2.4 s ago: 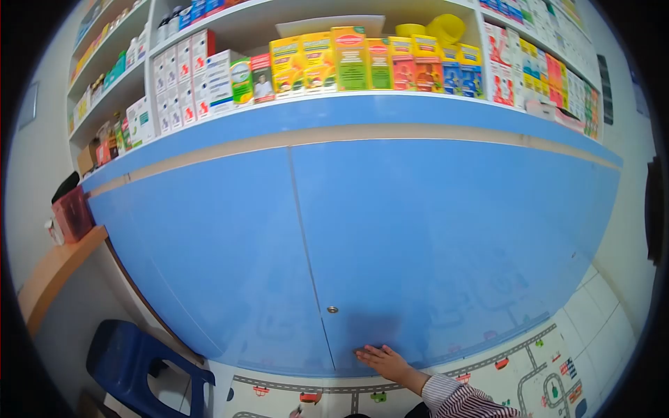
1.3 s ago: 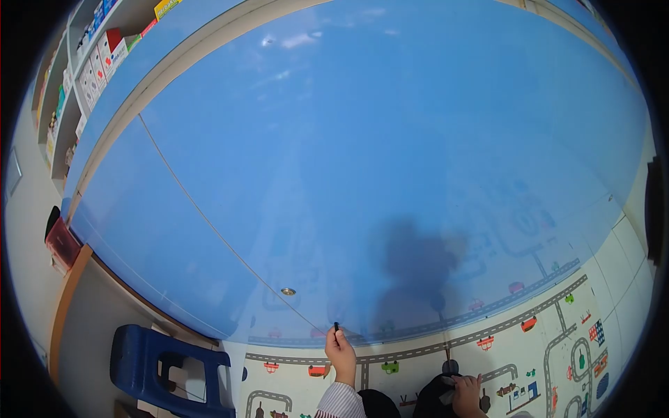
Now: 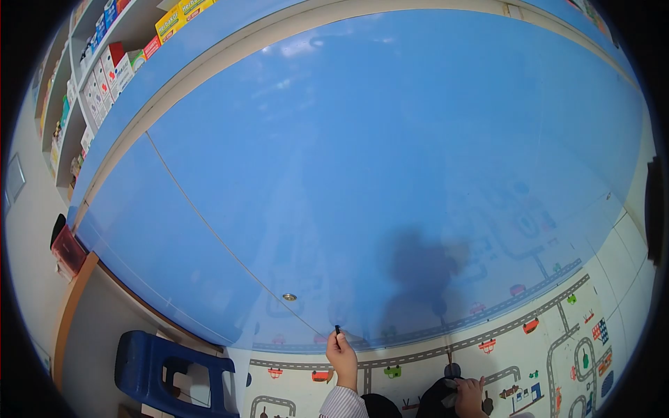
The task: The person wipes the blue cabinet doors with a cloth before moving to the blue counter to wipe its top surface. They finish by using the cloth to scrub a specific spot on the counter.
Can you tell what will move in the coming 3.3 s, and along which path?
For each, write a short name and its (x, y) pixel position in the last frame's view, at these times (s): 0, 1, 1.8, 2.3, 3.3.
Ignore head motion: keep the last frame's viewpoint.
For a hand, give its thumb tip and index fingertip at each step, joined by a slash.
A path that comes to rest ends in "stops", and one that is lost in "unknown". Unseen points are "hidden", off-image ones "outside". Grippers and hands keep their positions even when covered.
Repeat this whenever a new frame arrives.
right hand: (456, 389)/(457, 381) (455, 385)/(456, 376) (454, 386)/(456, 378) (455, 386)/(457, 377) (455, 376)/(453, 366)

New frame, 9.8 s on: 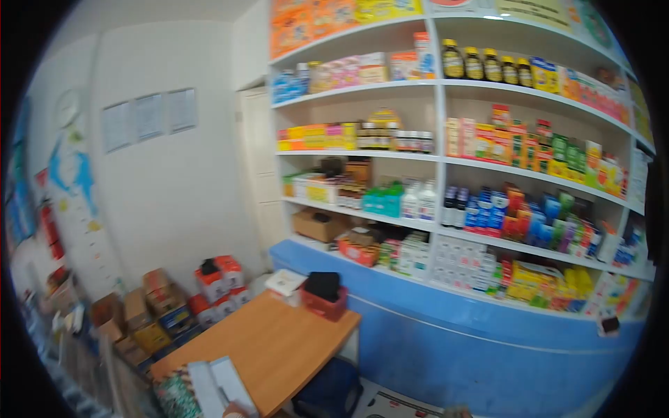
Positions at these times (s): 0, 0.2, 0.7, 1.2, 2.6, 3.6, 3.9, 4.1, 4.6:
left hand: (248, 399)/(244, 398) (284, 386)/(282, 381) unknown
right hand: (427, 379)/(413, 378) (471, 397)/(456, 392) unknown

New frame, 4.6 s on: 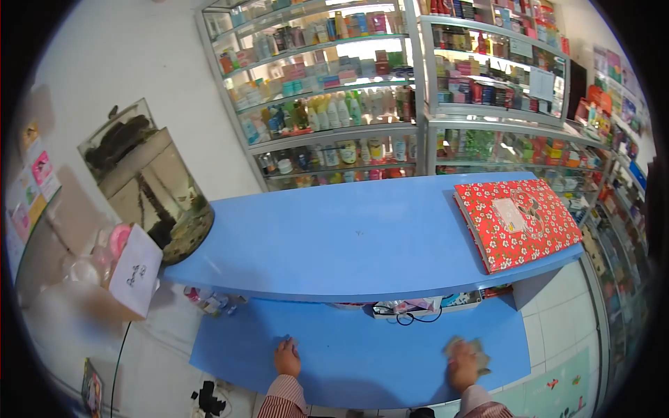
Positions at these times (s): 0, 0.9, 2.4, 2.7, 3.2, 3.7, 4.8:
grey-brown cleaning cloth: (466, 355) (470, 362) (509, 319) (444, 368) (495, 327) (488, 321) (485, 320)
left hand: (294, 350)/(292, 343) (438, 314)/(433, 312) (364, 390)/(365, 383) (389, 386)/(385, 376) (403, 378)/(396, 367) stops
right hand: (454, 362)/(458, 346) (486, 368)/(483, 357) (494, 334)/(493, 322) (443, 372)/(438, 359) (493, 331)/(496, 318) (486, 325)/(487, 312) (488, 323)/(492, 310)

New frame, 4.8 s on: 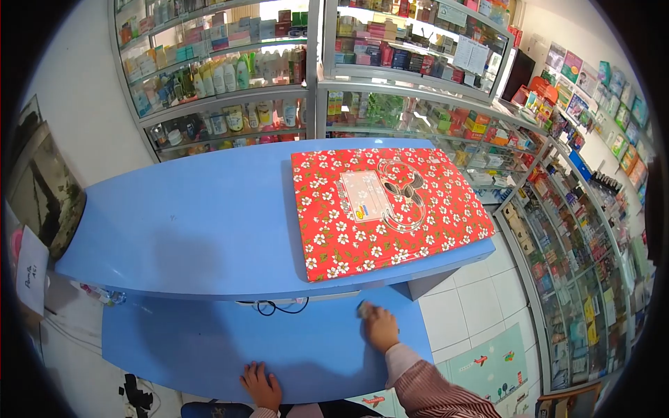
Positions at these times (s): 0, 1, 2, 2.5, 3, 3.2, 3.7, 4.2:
grey-brown cleaning cloth: (368, 312) (401, 287) (409, 323) (413, 326) (334, 382) (403, 370) (420, 377) (384, 391)
right hand: (371, 316)/(377, 302) (395, 297)/(398, 291) (401, 332)/(404, 317) (409, 336)/(411, 320) (320, 392)/(310, 382) (386, 379)/(381, 366) (405, 387)/(406, 372) (383, 398)/(386, 383)

